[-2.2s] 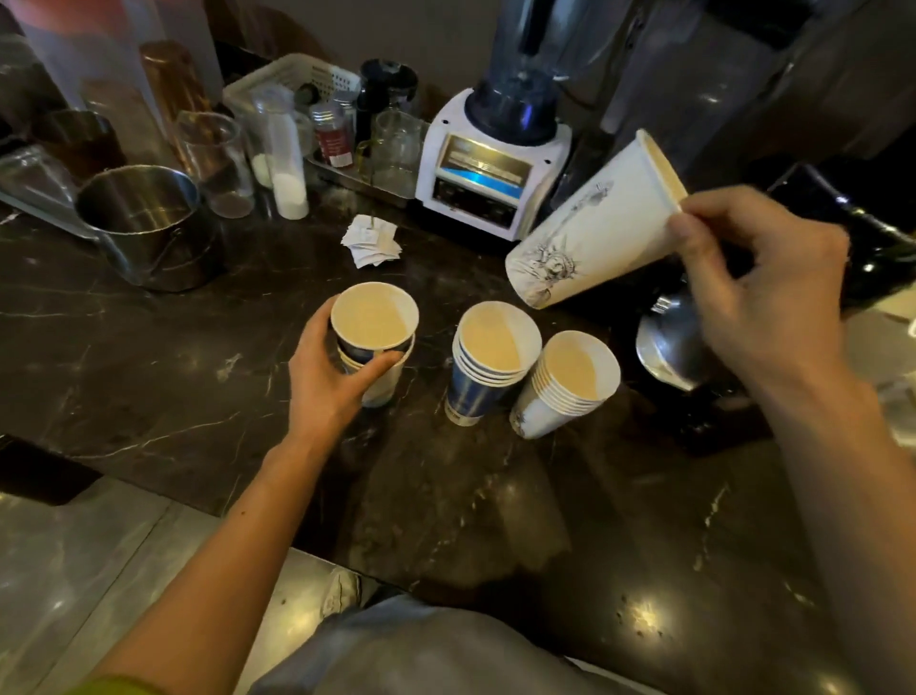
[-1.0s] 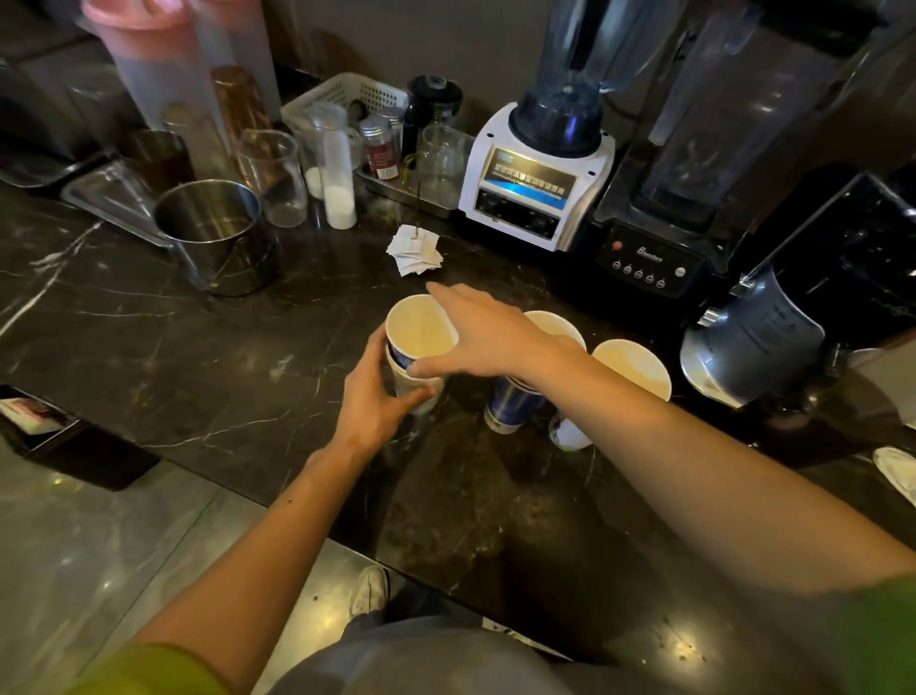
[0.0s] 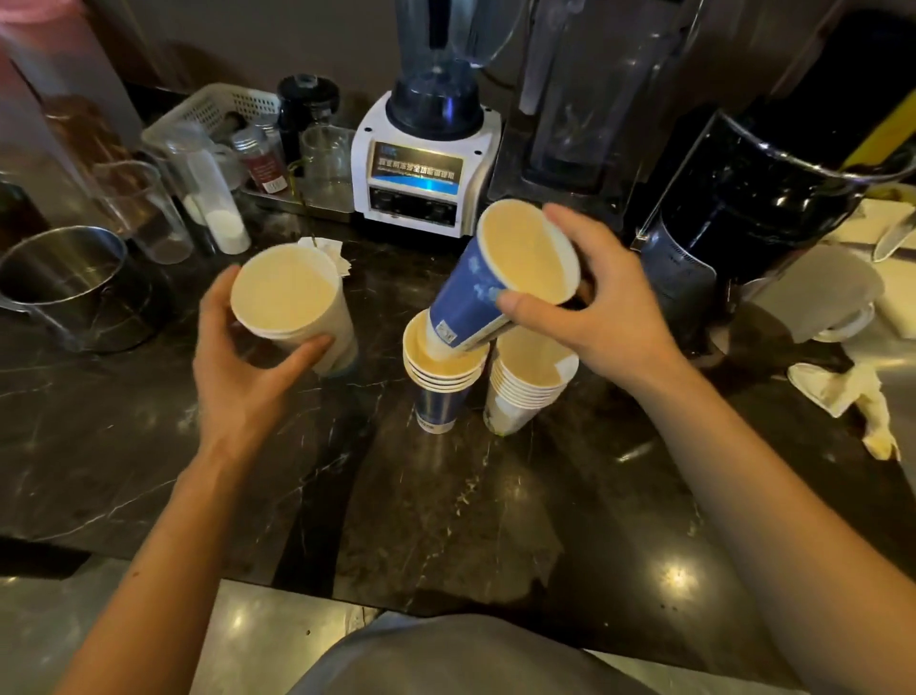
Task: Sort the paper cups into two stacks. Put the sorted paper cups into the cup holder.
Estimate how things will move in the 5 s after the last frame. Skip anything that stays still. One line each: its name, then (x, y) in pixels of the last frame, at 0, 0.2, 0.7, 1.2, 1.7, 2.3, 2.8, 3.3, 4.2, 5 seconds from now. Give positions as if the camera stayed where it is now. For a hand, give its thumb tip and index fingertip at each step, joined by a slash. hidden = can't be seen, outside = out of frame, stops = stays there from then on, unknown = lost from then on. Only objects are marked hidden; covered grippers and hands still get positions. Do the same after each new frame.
blue paper cup: (497, 282) (454, 335) (445, 358) hidden hidden hidden hidden hidden hidden hidden
pair of nested white paper cups: (302, 311) (291, 235) (406, 189) (551, 317) hidden hidden hidden hidden hidden hidden
stack of blue paper cups: (442, 380) (442, 380) (442, 380) (442, 380) (442, 380) (442, 380) (439, 375) (517, 397) outside outside
stack of white paper cups: (521, 385) (521, 385) (521, 385) (528, 390) (529, 377) (523, 375) (517, 384) (617, 447) outside hidden
left hand: (329, 342)/(252, 267) (322, 268)/(219, 181) (437, 223)/(344, 125) (558, 346)/(528, 249) (534, 396)/(526, 294) (468, 389)/(378, 290) (461, 406)/(419, 337) (538, 455)/(518, 368) outside outside
right hand: (496, 298)/(538, 212) (444, 364)/(479, 263) (505, 348)/(559, 247) (533, 418)/(568, 343) (518, 404)/(545, 352) (509, 412)/(541, 347) (496, 415)/(542, 357) (588, 489)/(661, 446) outside unknown

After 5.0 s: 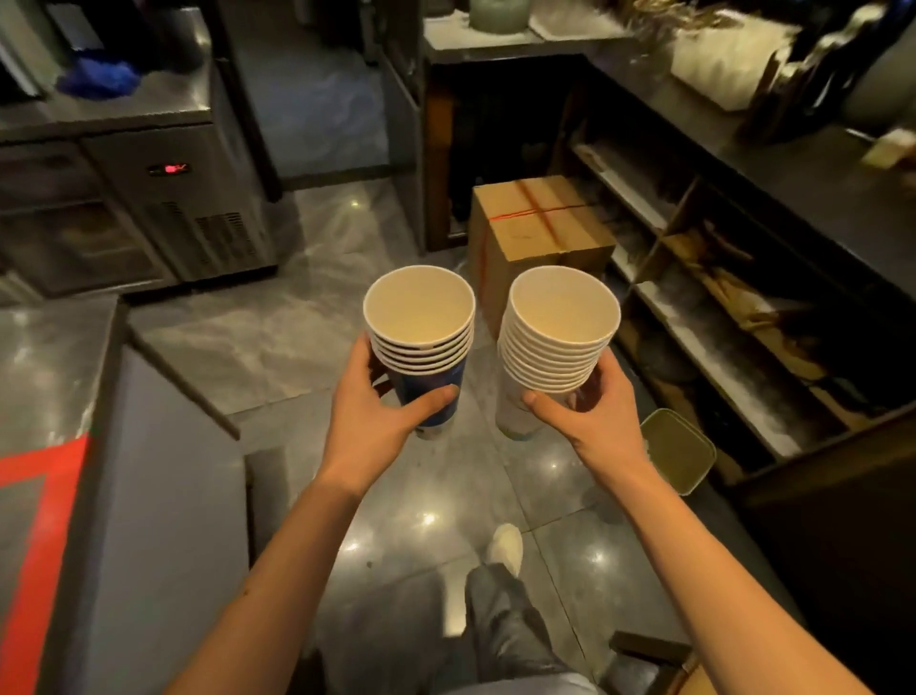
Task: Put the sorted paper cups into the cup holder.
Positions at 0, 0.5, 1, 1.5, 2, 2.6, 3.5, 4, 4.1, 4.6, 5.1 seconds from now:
stack of blue paper cups: (424, 354) (621, 176) (664, 98) (737, 98) (783, 91) (779, 84) (777, 55) (811, 23) (818, 18) (820, 26) (796, 65)
stack of white paper cups: (548, 354) (709, 209) (732, 121) (800, 118) (845, 112) (837, 120) (846, 73) stops
left hand: (452, 390)/(394, 322) (650, 190)/(609, 148) (674, 110)/(659, 75) (737, 115)/(738, 79) (783, 106)/(782, 77) (771, 102)/(782, 71) (785, 32)/(790, 22) outside outside outside/(812, 23) (799, 34)/(801, 55)
right hand: (525, 397)/(561, 331) (683, 224)/(727, 189) (705, 125)/(754, 113) (772, 119)/(820, 113) (818, 113)/(863, 110) (809, 119)/(855, 118) (791, 49)/(820, 33) (838, 13)/(837, 11) (841, 9)/(839, 11) (851, 4)/(831, 27) (827, 39)/(814, 70)

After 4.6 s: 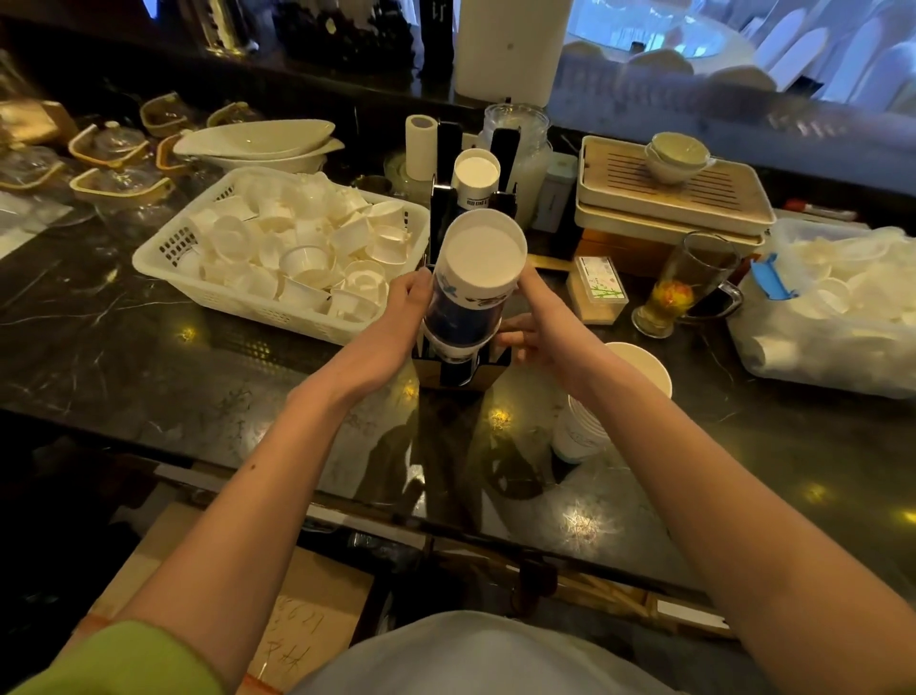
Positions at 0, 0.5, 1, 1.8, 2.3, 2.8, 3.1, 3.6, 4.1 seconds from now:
stack of blue paper cups: (471, 287) (458, 322) (461, 348) stops
stack of white paper cups: (601, 408) (601, 408) (601, 408) (601, 408) (614, 402) (618, 372) (598, 331) (493, 239) (477, 226)
left hand: (428, 266)/(434, 261) (428, 288)/(443, 289) (454, 328)/(458, 319) (612, 423)/(601, 344) (614, 436)/(600, 351) (638, 369)/(599, 280) (575, 306)/(541, 223) (445, 178)/(470, 166) (433, 217)/(444, 247)
right hand: (514, 251)/(489, 278) (491, 287)/(485, 306) (471, 323)/(461, 323) (644, 359)/(669, 307) (629, 433)/(649, 376) (649, 361)/(656, 299) (635, 261)/(626, 209) (523, 178)/(495, 188) (498, 193)/(490, 245)

